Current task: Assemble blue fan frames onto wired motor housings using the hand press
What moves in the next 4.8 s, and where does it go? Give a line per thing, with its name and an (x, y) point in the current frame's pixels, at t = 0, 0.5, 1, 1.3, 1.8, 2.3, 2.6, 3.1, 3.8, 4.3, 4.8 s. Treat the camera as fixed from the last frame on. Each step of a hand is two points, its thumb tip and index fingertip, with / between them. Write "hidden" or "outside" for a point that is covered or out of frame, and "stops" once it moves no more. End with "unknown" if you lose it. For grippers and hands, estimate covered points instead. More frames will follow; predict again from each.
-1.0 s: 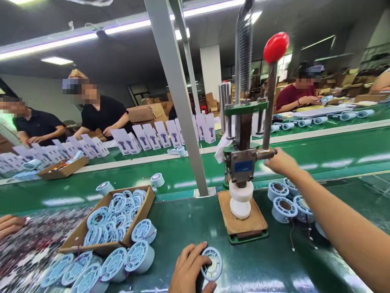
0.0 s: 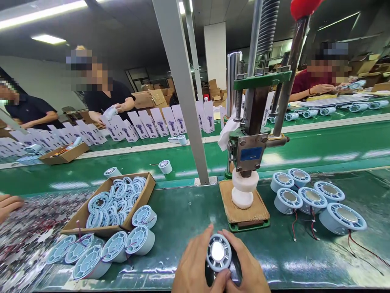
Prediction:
press lever with red knob: (291, 65) (291, 65) (291, 65) (279, 76) (294, 81) (320, 88) (270, 93) (289, 76) stops
blue wired motor housing: (219, 254) (219, 254) (216, 248) (227, 190) (241, 201) (241, 201) (241, 201) (245, 199) (295, 229) stops
blue wired motor housing: (165, 167) (165, 167) (165, 167) (165, 167) (165, 167) (178, 169) (187, 214) (203, 220) stops
blue fan frame ring: (219, 251) (219, 252) (216, 245) (227, 186) hidden hidden hidden hidden (296, 227) (299, 224) (299, 224)
blue fan frame ring: hidden hidden hidden hidden hidden hidden hidden hidden (116, 191) (191, 247) (190, 253)
left hand: (214, 271)/(214, 229) (219, 265)/(212, 232) (219, 249)/(210, 224) (237, 196)/(229, 179) (207, 180)/(205, 165) (184, 167)/(181, 162) (192, 202)/(183, 198) (119, 203)/(115, 203) (115, 199)/(118, 194) (181, 247)/(190, 235) (182, 251)/(189, 239)
right hand: (227, 269)/(220, 234) (229, 264)/(219, 237) outside outside/(267, 3) unknown

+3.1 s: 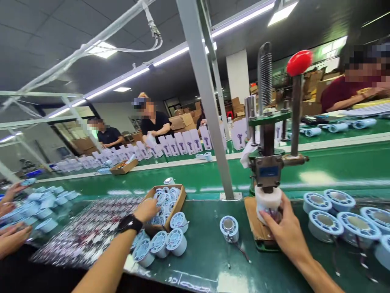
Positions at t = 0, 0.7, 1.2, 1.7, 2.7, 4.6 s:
press lever with red knob: (297, 106) (297, 106) (297, 106) (297, 106) (297, 106) (286, 108)
blue wired motor housing: (270, 213) (333, 256) (334, 251) stops
blue wired motor housing: (229, 229) (229, 229) (229, 229) (229, 229) (255, 264) (242, 235)
blue fan frame ring: hidden (164, 193) (219, 254) (218, 258) (216, 258) (242, 233)
left hand: (164, 204)/(161, 204) (164, 199)/(165, 197) (210, 251)/(218, 242) (211, 254)/(217, 245) (217, 279)/(219, 242) (248, 233)/(237, 213)
right hand: (262, 212)/(275, 192) (329, 266)/(318, 241) outside/(192, 286) (201, 272)/(199, 243) (258, 279)/(248, 251) (297, 42)/(274, 52)

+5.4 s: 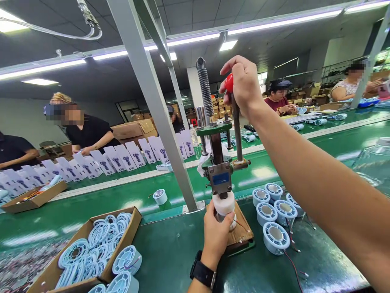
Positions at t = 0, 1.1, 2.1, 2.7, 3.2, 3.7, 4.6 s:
blue wired motor housing: (227, 220) (227, 224) (227, 224) (304, 246) (319, 238) hidden hidden
blue wired motor housing: (160, 196) (187, 247) (187, 243) (187, 243) (187, 243) (203, 277) (213, 287)
blue fan frame ring: hidden hidden hidden hidden hidden (132, 246) (214, 283)
left hand: (233, 211)/(227, 199) (188, 226)/(181, 221) (112, 246)/(118, 238) (110, 233)/(112, 229) (116, 236)/(112, 234) (126, 244)/(138, 235) outside/(205, 252)
right hand: (232, 69)/(223, 72) (234, 70)/(224, 73) (238, 191)/(246, 166) (289, 249)/(292, 228) (230, 260)/(219, 238) outside/(189, 285) outside/(213, 265)

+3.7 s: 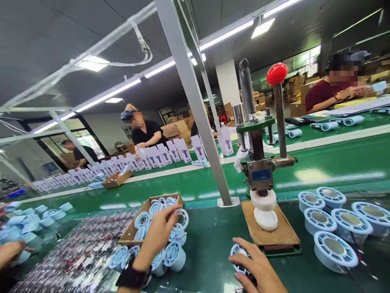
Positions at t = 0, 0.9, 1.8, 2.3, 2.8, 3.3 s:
blue wired motor housing: (240, 259) (251, 269) (247, 214) (264, 210) (268, 223) (265, 220)
blue fan frame ring: (180, 219) (252, 267) (246, 211) hidden hidden hidden
left hand: (177, 216)/(183, 212) (248, 287)/(242, 238) (254, 222)/(248, 203) (273, 216)/(264, 196) (284, 238)/(268, 206) (167, 214)/(166, 213)
right hand: (238, 275)/(227, 262) (262, 286)/(250, 251) (298, 51)/(283, 90) (322, 36)/(287, 86) unknown

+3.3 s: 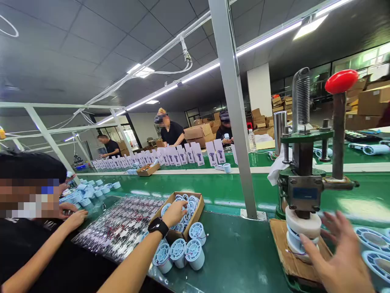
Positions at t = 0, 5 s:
blue wired motor housing: (195, 254) (274, 288)
right hand: (304, 231)/(336, 209) outside

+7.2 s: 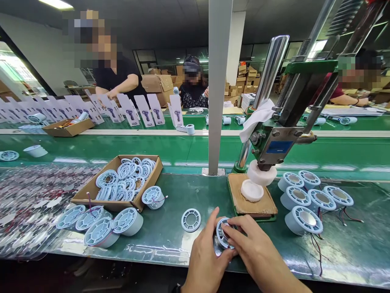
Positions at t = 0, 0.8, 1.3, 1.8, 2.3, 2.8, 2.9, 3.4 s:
blue fan frame ring: (191, 220) (191, 220) (191, 220) (191, 220) (191, 220) (191, 220) (191, 220) (209, 234)
left hand: (228, 249)/(218, 209) (226, 244)/(216, 208) (225, 243)/(216, 209) (227, 251)/(216, 209) (227, 251)/(217, 209) (231, 249)/(214, 207) (226, 247)/(209, 206) (209, 240)/(201, 207)
right hand: (235, 235)/(221, 228) (226, 230)/(213, 222) (233, 236)/(220, 227) (230, 233)/(223, 230) (229, 237)/(226, 233) (222, 191)/(229, 215) (219, 205)/(223, 219) (231, 255)/(222, 221)

